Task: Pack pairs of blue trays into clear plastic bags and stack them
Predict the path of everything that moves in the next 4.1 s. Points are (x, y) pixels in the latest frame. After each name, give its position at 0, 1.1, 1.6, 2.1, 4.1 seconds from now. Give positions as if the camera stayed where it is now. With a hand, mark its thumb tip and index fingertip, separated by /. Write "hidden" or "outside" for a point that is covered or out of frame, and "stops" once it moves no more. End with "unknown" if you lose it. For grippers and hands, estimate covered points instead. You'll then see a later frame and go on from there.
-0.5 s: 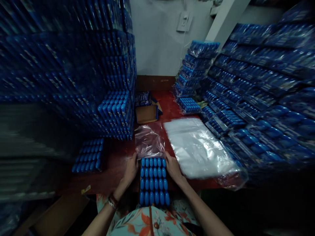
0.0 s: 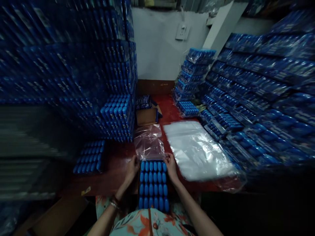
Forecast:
tray of blue tubes: (154, 186) (154, 186) (154, 186) (155, 184) (145, 141)
clear plastic bag: (149, 143) (148, 152) (146, 167) (154, 175) (143, 136)
left hand: (140, 162)/(140, 160) (130, 172)/(132, 176) (126, 212)/(134, 208) unknown
right hand: (164, 157)/(165, 154) (170, 178)/(161, 177) (174, 206)/(168, 199) (173, 210)/(170, 215) (221, 101)/(226, 102)

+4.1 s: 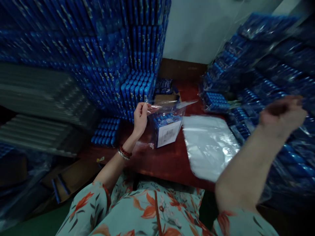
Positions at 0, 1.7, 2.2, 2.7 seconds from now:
tray of blue tubes: (166, 128) (166, 132) (173, 135) (166, 157)
clear plastic bag: (164, 122) (166, 130) (172, 135) (164, 155)
thin adhesive backing strip: (217, 102) (180, 148) (181, 156) hidden
left hand: (148, 102)/(150, 106) (151, 128)/(150, 126) (161, 121)/(167, 128) (153, 151)/(156, 144)
right hand: (282, 96)/(295, 98) (183, 121)/(179, 124) (188, 135)/(183, 133) (180, 156)/(176, 151)

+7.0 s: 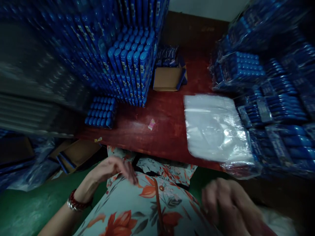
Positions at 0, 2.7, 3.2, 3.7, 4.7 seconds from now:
tray of blue tubes: (101, 112) (132, 124) (151, 133) (153, 145) (162, 136)
right hand: (224, 186)/(205, 186) (135, 115)/(133, 98) (156, 127)/(161, 115) (165, 128)/(163, 122) (209, 138)/(210, 139)

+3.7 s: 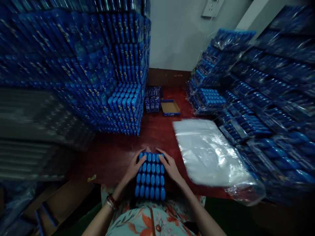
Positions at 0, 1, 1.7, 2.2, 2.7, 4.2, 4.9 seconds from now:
tray of blue tubes: (151, 176) (158, 165) (165, 162) stops
clear plastic bag: hidden (208, 150) (202, 148) (192, 142) (179, 135) (156, 141) (157, 141)
left hand: (145, 156)/(145, 148) (154, 174)/(144, 156) (170, 158)/(169, 141) (180, 138)/(182, 141) (172, 133)/(175, 131) (142, 152)/(143, 154) (143, 159)/(145, 155)
right hand: (160, 156)/(157, 149) (203, 160)/(205, 161) (201, 145)/(201, 151) (193, 145)/(190, 135) (180, 134)/(184, 136) (169, 158)/(165, 155) (170, 160)/(168, 157)

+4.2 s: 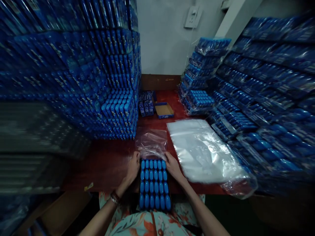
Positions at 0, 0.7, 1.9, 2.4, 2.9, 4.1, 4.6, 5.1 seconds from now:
tray of blue tubes: (155, 184) (155, 184) (155, 184) (152, 166) (155, 144) (152, 142) (147, 143) (145, 138)
clear plastic bag: (152, 144) (153, 144) (152, 174) (152, 169) (154, 138) (150, 137) (146, 137) (146, 136)
thin adhesive backing strip: hidden hidden hidden hidden hidden (181, 101) (172, 129) (165, 153)
left hand: (139, 155)/(140, 157) (141, 162)/(142, 158) unknown
right hand: (165, 159)/(161, 156) (166, 161)/(165, 159) (176, 215)/(172, 219) (178, 165)/(177, 171) (173, 116)/(177, 118) (212, 76)/(206, 83) (155, 146)/(142, 135) (163, 129)/(158, 123)

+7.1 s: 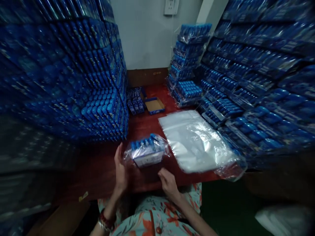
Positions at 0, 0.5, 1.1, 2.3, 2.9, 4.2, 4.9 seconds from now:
tray of blue tubes: (147, 151) (152, 152) (146, 160) stops
clear plastic bag: (147, 150) (153, 152) (147, 160) stops
left hand: (128, 158)/(124, 146) (142, 164)/(147, 161) (132, 170)/(130, 160) unknown
right hand: (161, 170)/(162, 178) (158, 156)/(156, 143) (162, 177)/(160, 170) (158, 161)/(161, 150) (161, 174)/(159, 167) (163, 175)/(155, 169) (162, 173)/(160, 154)

